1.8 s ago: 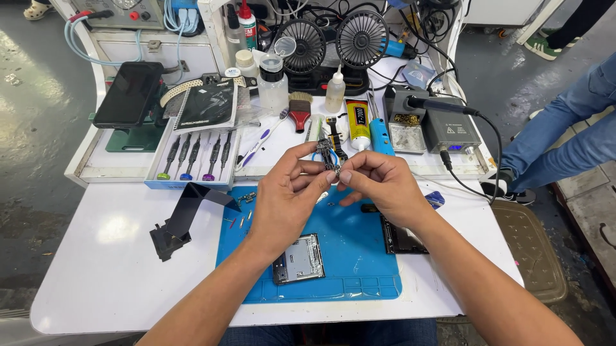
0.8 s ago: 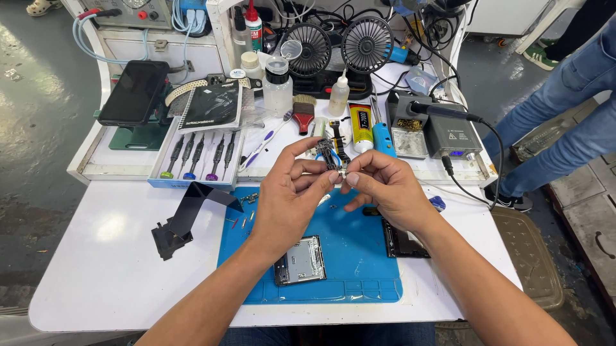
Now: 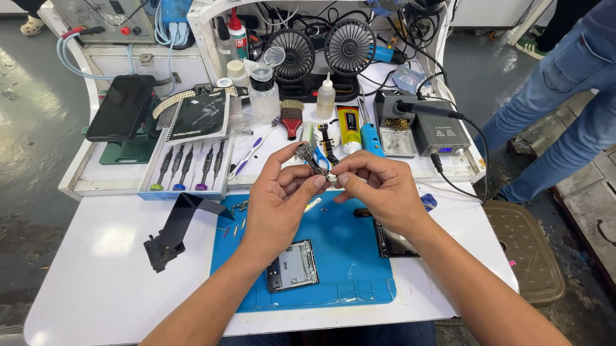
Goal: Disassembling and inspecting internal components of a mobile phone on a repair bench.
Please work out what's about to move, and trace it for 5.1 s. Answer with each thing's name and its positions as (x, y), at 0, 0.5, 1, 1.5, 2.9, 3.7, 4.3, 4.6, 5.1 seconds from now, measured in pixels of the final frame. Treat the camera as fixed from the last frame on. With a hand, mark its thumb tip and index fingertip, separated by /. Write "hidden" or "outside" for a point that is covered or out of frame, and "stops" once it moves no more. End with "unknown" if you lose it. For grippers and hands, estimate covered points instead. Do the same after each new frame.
right hand: (339, 177)/(334, 172) (338, 174)/(338, 166) (335, 167)/(331, 161) (336, 172)/(332, 166) (339, 182)/(342, 157) (338, 183)/(334, 174) (337, 180)/(337, 169) (336, 183)/(339, 171) (333, 175)/(329, 175)

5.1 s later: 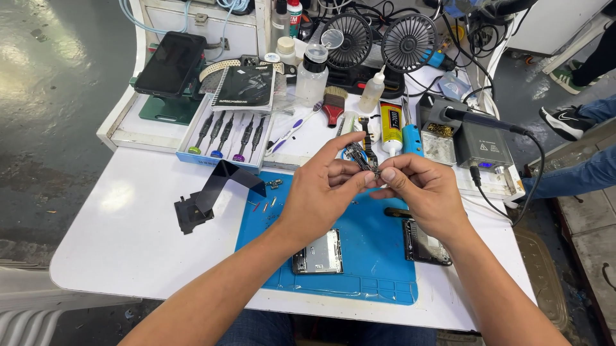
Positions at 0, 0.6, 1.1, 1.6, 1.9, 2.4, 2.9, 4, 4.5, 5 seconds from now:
left hand: (368, 176)/(364, 134) (372, 176)/(363, 137) (373, 176)/(363, 137) (372, 175)/(362, 136) (372, 176)/(361, 135) (366, 172)/(354, 129) (367, 173)/(353, 126) (368, 173)/(354, 126) (368, 175)/(359, 132) (372, 175)/(373, 158)
right hand: (382, 170)/(376, 169) (382, 167)/(373, 171) (382, 170)/(380, 167) (381, 170)/(387, 158) (381, 173)/(383, 163) stops

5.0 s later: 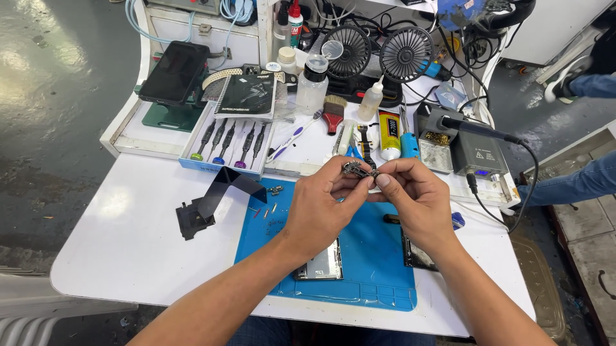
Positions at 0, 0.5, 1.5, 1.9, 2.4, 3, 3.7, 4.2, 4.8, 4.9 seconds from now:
small metal phone hinge assembly: (358, 170) (357, 170) (359, 169) (360, 169) (360, 171) (368, 186) (367, 185) (364, 175) (359, 170) (359, 171)
left hand: (371, 183)/(373, 166) (371, 182)/(368, 167) (374, 179)/(371, 167) (374, 180)/(372, 167) (376, 185)/(375, 169) (386, 204)/(390, 172) (382, 202)/(387, 175) (377, 191)/(379, 175) (374, 185)/(374, 170) (374, 183)/(374, 169)
right hand: (383, 176)/(379, 170) (385, 176)/(381, 173) (387, 172)/(379, 174) (387, 172)/(379, 174) (394, 176)/(388, 174) (396, 172)/(393, 166) (394, 176)/(395, 171) (398, 177)/(398, 168) (388, 180)/(387, 172) (387, 180)/(385, 172)

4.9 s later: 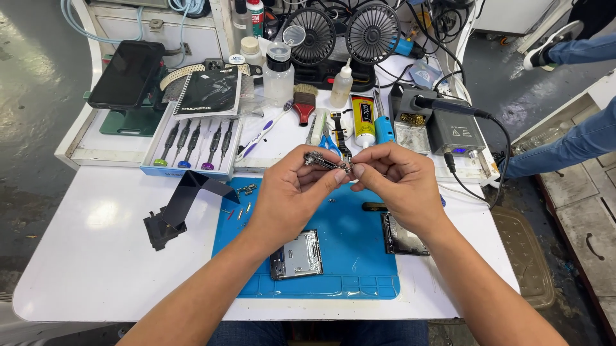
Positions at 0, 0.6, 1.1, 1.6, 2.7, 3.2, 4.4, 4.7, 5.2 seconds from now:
left hand: (341, 174)/(341, 158) (341, 172)/(341, 157) (338, 175)/(333, 139) (337, 177)/(331, 135) (336, 178)/(329, 136) (331, 178)/(329, 140) (332, 168)/(328, 137) (334, 170)/(330, 140) (331, 167)/(327, 134)
right hand: (357, 169)/(355, 160) (358, 160)/(354, 158) (359, 162)/(353, 167) (357, 168)/(353, 172) (353, 169)/(350, 173) (346, 173)/(346, 173) (345, 172)/(346, 165) (350, 167)/(349, 163) (349, 170)/(351, 160)

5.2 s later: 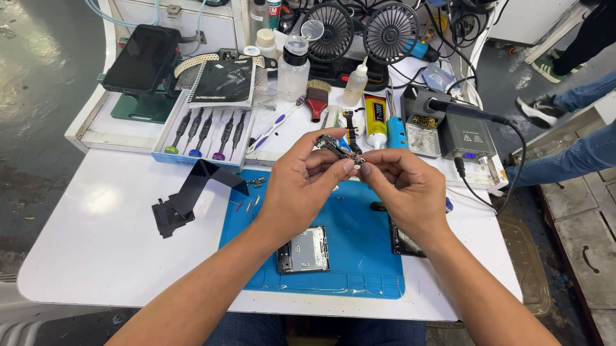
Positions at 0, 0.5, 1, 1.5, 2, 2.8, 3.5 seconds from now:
right hand: (364, 168)/(366, 158) (370, 164)/(369, 156) (376, 166)/(376, 160) (379, 164)/(381, 158) (370, 166)/(369, 157) (368, 168)/(365, 163) (365, 172)/(365, 167)

